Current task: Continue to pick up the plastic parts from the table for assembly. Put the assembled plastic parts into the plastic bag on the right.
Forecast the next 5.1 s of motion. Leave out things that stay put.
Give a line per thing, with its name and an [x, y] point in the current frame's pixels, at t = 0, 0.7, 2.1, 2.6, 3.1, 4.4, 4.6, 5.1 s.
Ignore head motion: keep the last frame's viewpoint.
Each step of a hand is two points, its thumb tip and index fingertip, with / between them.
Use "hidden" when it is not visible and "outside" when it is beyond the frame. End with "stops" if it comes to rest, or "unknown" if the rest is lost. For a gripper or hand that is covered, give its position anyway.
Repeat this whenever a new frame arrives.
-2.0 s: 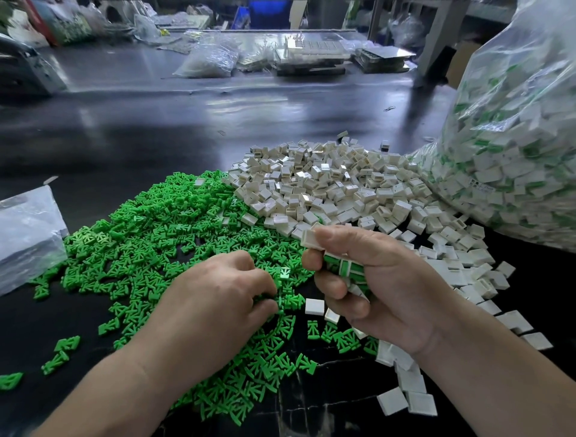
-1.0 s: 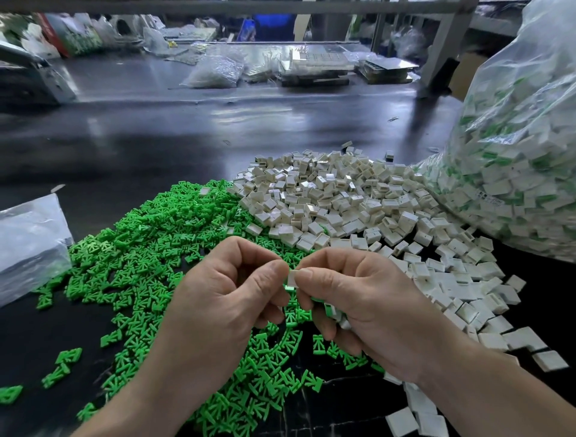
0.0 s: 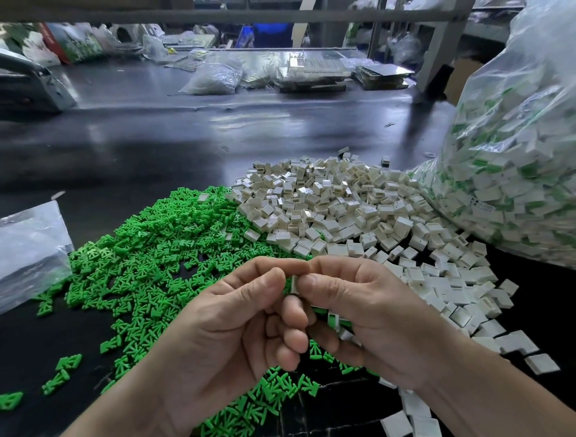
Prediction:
pile of green plastic inserts: [180, 268] [180, 268] [180, 268] [180, 268] [180, 268] [192, 282] [186, 269] [186, 291]
pile of white plastic shells: [363, 221] [363, 221] [363, 221] [363, 221] [363, 221] [371, 247] [367, 241] [358, 244]

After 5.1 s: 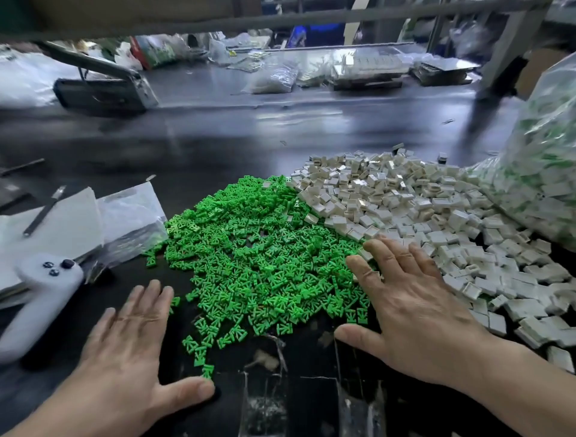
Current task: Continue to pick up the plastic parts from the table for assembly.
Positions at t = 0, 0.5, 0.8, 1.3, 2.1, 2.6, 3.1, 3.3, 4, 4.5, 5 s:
pile of green plastic inserts: [261, 257] [263, 242] [261, 238] [260, 228] stops
pile of white plastic shells: [419, 223] [423, 220] [422, 221] [416, 209] stops
white plastic shell: hidden hidden hidden hidden [362, 223] [360, 228] [347, 232] [343, 231] [340, 237] [342, 241] [353, 238]
green plastic insert: hidden hidden hidden hidden hidden hidden [324, 229] [326, 230] [335, 234] [337, 240] [347, 236]
left hand: [207, 385]/[166, 274] [322, 297]/[286, 229] [337, 267]/[309, 217] [321, 256]/[306, 244] [327, 250]/[318, 252] [332, 243]/[325, 249] [321, 224]/[323, 221] [328, 224]/[327, 228] [332, 224]/[343, 231] [343, 225]/[360, 231] [344, 236]/[358, 232]
right hand: [335, 324]/[346, 244] [349, 275]/[366, 217] [340, 254]/[361, 213] [353, 246]/[354, 227] [360, 226]/[364, 229] [358, 235]/[360, 234] [341, 239]/[336, 242] [342, 235]/[334, 245] [340, 237]/[336, 253] [344, 241]/[336, 261] [345, 238]/[332, 254]

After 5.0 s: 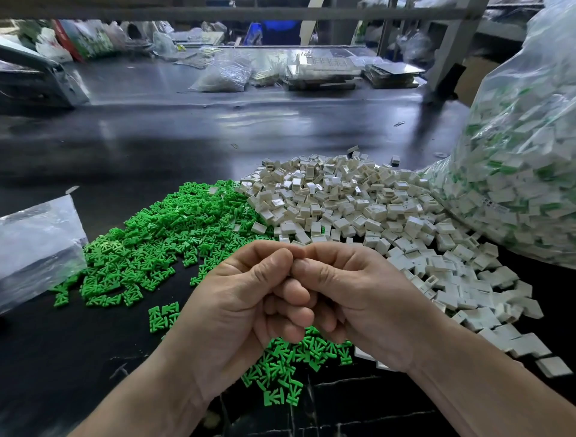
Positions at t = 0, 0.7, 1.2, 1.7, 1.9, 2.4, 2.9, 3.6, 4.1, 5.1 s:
white plastic shell: [301, 264] [318, 258] hidden hidden hidden [351, 284] [362, 289] hidden hidden hidden
green plastic insert: [293, 261] [308, 253] hidden hidden hidden hidden hidden hidden hidden hidden
white plastic shell: hidden hidden hidden [335, 249] [330, 255] [313, 261] [316, 253] [312, 249] [300, 256] [293, 251]
left hand: [289, 264]/[305, 258] [283, 259]/[291, 252] [302, 296]/[280, 266] [287, 268]/[285, 264] [281, 253]/[292, 256] [281, 244]/[297, 245] [307, 273]/[294, 251] [284, 258]/[287, 253] [292, 256]/[289, 254] [287, 255]/[290, 271]
right hand: [291, 264]/[278, 282] [308, 260]/[306, 258] [308, 273]/[316, 241] [318, 256]/[316, 231] [327, 237]/[318, 235] [315, 249]/[301, 256] [319, 260]/[309, 246] [302, 256]/[291, 237] [297, 262]/[285, 267] [291, 259]/[288, 275]

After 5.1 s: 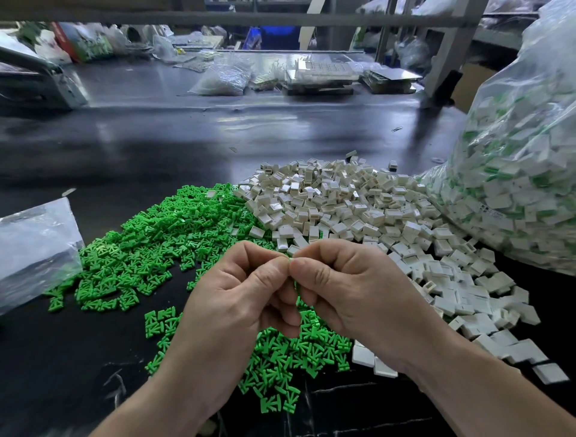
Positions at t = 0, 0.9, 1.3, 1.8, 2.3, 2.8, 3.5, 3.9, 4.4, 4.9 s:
white plastic shell: [291, 256] hidden hidden [347, 262] hidden hidden hidden hidden hidden hidden
green plastic insert: hidden hidden [298, 275] [336, 259] hidden hidden hidden hidden hidden hidden
white plastic shell: hidden hidden hidden hidden hidden [332, 267] [314, 258] [312, 265] [314, 256] [298, 264]
left hand: [285, 260]/[288, 276] [250, 234]/[319, 292] [294, 284]/[302, 258] [292, 278]/[290, 269] [308, 316]/[280, 276] [289, 301]/[285, 296] [294, 278]/[293, 262] [292, 274]/[290, 256] [289, 267]/[281, 256] [273, 264]/[276, 265]
right hand: [289, 264]/[286, 280] [239, 330]/[245, 358] [298, 271]/[304, 285] [334, 270]/[331, 266] [329, 296]/[341, 269] [330, 261]/[336, 261] [312, 270]/[297, 255] [309, 280]/[300, 248] [307, 273]/[302, 249] [303, 262]/[288, 264]

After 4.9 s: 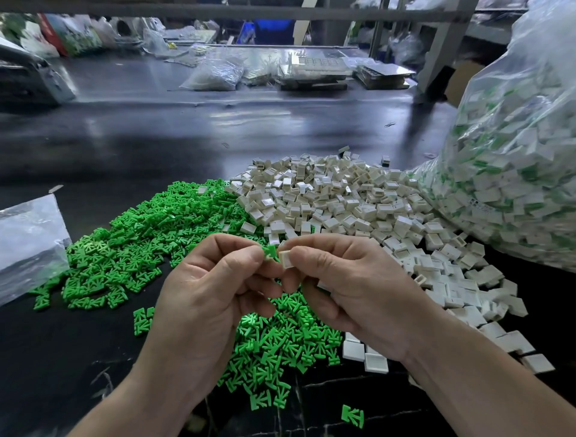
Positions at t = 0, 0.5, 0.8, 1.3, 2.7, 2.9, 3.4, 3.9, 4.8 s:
white plastic shell: [287, 259] [284, 254] [284, 251] [284, 267] hidden hidden [295, 263] [285, 273] [289, 268]
green plastic insert: [271, 251] [275, 252] [277, 257] hidden hidden hidden [288, 260] hidden hidden
left hand: [261, 259]/[265, 260] [263, 257]/[271, 261] [270, 262]/[279, 271] [276, 273]/[282, 287] [224, 230]/[302, 288] [211, 225]/[300, 284] [291, 268]/[291, 256] [281, 275]/[279, 268] [278, 266]/[279, 275]
right hand: [292, 256]/[277, 259] [290, 251]/[282, 263] [290, 253]/[281, 268] [285, 263]/[286, 286] [235, 318]/[216, 326] [232, 318]/[215, 337] [294, 254]/[299, 280] [282, 262]/[289, 291] [286, 259]/[285, 278]

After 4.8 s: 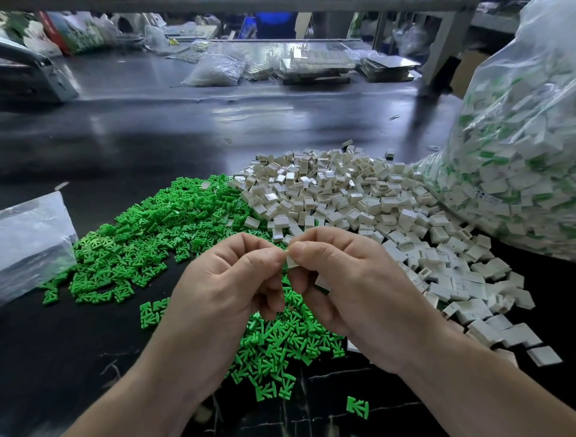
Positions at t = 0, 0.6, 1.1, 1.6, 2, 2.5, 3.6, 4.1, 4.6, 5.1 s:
white plastic shell: hidden [320, 259] [324, 245] [314, 249] [306, 252] [294, 256] [287, 257] [282, 265] [283, 255] [285, 246]
left hand: [282, 259]/[282, 268] [300, 293]/[277, 270] [304, 294]/[285, 273] [281, 266]/[286, 248] [280, 266]/[280, 240] [273, 253]/[266, 234] [282, 240]/[299, 237] [273, 252]/[300, 249] [281, 259]/[295, 250] [286, 251]/[300, 232]
right hand: [290, 252]/[288, 271] [305, 258]/[309, 241] [309, 248]/[322, 248] [301, 247]/[307, 247] [299, 254]/[301, 252] [292, 254]/[290, 260] [289, 254]/[293, 276] [285, 259]/[276, 283] [283, 255]/[265, 272] [288, 243]/[292, 281]

